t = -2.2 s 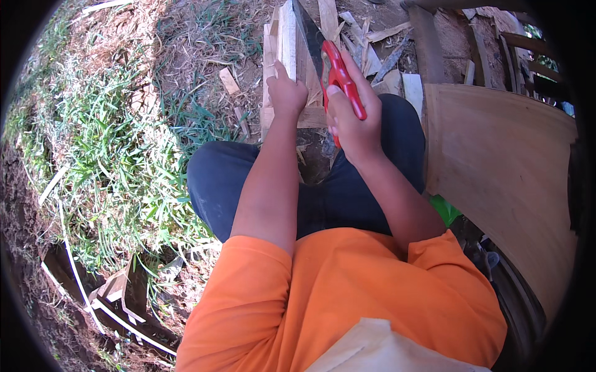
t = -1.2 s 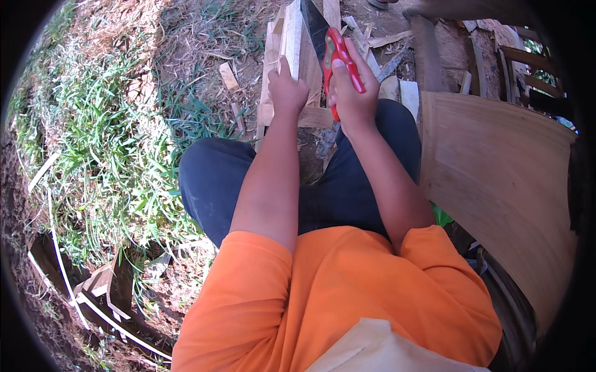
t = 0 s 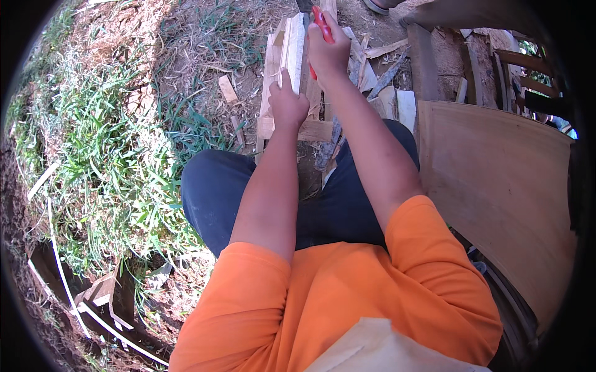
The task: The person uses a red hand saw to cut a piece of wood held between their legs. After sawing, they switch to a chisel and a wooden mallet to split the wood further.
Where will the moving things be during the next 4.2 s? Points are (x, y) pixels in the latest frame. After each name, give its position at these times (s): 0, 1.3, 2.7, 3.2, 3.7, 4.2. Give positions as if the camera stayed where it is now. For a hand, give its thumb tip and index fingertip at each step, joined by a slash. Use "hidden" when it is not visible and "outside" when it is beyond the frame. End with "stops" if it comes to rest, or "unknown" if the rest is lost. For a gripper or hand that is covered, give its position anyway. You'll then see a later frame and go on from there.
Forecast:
red-handled hand saw: (315, 19) (339, 75) (315, 44) (309, 27) (306, 25) (328, 24)
narrow pale wooden plank: (293, 52) (282, 54) (281, 55) (283, 54) (280, 55) (297, 52)
right hand: (312, 35)/(317, 23) (340, 95)/(344, 71) (326, 64)/(333, 47) (320, 41)/(327, 26) (319, 31)/(326, 19) (314, 23)/(318, 11)

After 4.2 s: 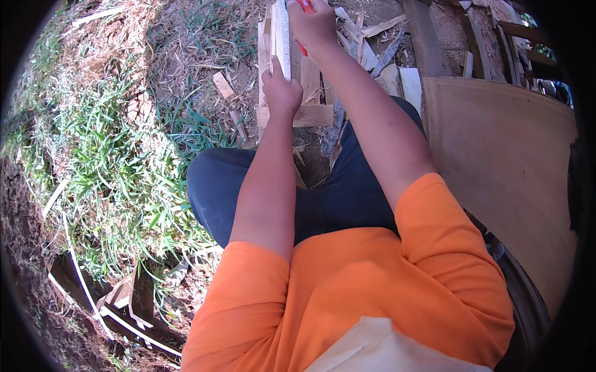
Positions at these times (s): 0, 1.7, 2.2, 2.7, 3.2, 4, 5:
red-handled hand saw: (304, 7) (329, 78) (295, 15) (296, 8) outside (341, 12) outside
narrow pale wooden plank: (281, 41) (268, 44) (278, 38) (271, 35) (228, 27) (246, 23) (215, 61)
left hand: (287, 81)/(266, 59) (283, 83)/(259, 62) (286, 79)/(264, 59) (274, 78)/(261, 51) (222, 92)/(213, 56) (251, 98)/(251, 76) (228, 72)/(216, 51)
right hand: (288, 9)/outside (347, 120)/(349, 85) outside (290, 0)/outside outside outside (266, 63)/(227, 10)

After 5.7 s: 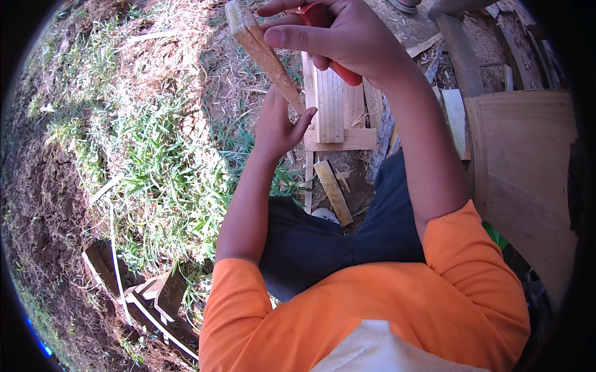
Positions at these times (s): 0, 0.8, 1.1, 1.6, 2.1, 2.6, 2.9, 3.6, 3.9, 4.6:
red-handled hand saw: (315, 17) (350, 25) (360, 45) (368, 49) (326, 41) (327, 43) (320, 45) (316, 48) (309, 43) (327, 46)
narrow pale wooden plank: (264, 56) (307, 54) (312, 54) (313, 84) (318, 71) (322, 72) (320, 71) (319, 72) (323, 72) (334, 71)
left hand: (315, 110)/(297, 87) (337, 123)/(307, 74) (336, 115)/(321, 92) (328, 108)/(318, 98) (335, 107)/(319, 98) (339, 108)/(321, 97) (338, 108)/(321, 96) (339, 108)/(322, 98) (347, 105)/(330, 96) (359, 107)/(334, 88)
right hand: (276, 26)/(265, 12) (309, 1)/(305, 1) outside outside (320, 29)/(313, 26) (325, 31)/(320, 27) (318, 29)/(315, 25) (310, 34)/(306, 30) (298, 49)/(295, 33) (332, 60)/(328, 33)

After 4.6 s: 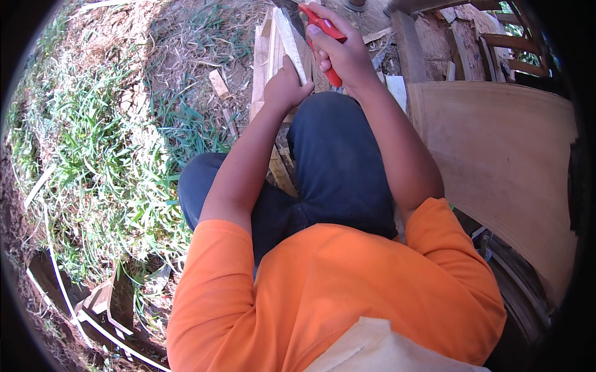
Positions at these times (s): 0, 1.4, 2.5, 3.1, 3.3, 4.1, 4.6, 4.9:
red-handled hand saw: (305, 15) (293, 37) (269, 4) (287, 7) outside (266, 3) (268, 13) (270, 30)
narrow pale wooden plank: (290, 46) (275, 45) (275, 43) (281, 42) (279, 41) (276, 43) (273, 45) (272, 46)
left hand: (311, 81)/(285, 62) (301, 67)/(270, 51) (299, 68)/(272, 50) (298, 71)/(270, 52) stops
right hand: (310, 28)/(307, 5) (300, 68)/(305, 38) (271, 8)/outside (279, 10)/(277, 5) (269, 3)/outside (271, 10)/(270, 0) (276, 25)/(272, 9) (281, 57)/(286, 28)

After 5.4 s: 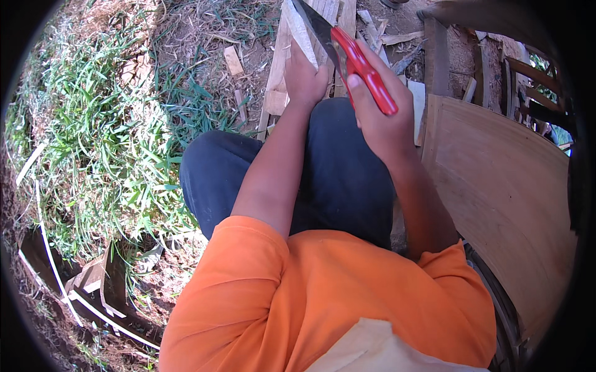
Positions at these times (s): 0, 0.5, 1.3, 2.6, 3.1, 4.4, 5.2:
red-handled hand saw: (337, 39) (337, 30) (333, 33) outside (351, 72) (360, 62) hidden
narrow pale wooden plank: (301, 33) (301, 32) (297, 31) (313, 34) (301, 32) (301, 31) outside
left hand: (323, 66)/(294, 40) (325, 66)/(294, 39) (324, 65)/(293, 38) (334, 64)/(302, 38) (325, 65)/(292, 40) (321, 66)/(290, 38) (302, 47)/(272, 1)
right hand: (353, 72)/(362, 42) (350, 65)/(359, 34) (350, 69)/(358, 38) outside (364, 108)/(373, 74) (373, 101)/(379, 67) unknown

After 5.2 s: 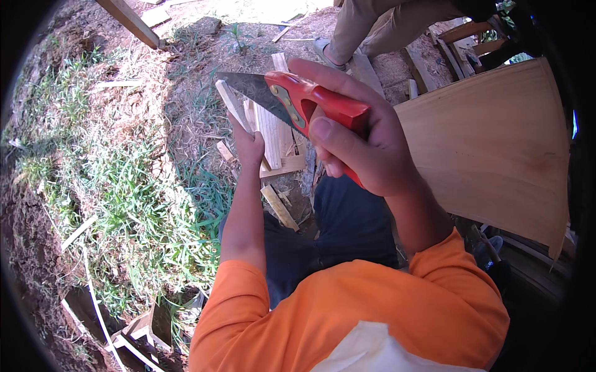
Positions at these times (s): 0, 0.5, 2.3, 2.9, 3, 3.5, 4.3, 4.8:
narrow pale wooden plank: (235, 107) (217, 186) hidden hidden hidden hidden hidden (39, 187)
left hand: (255, 134)/(229, 113) (197, 217)/(189, 190) unknown

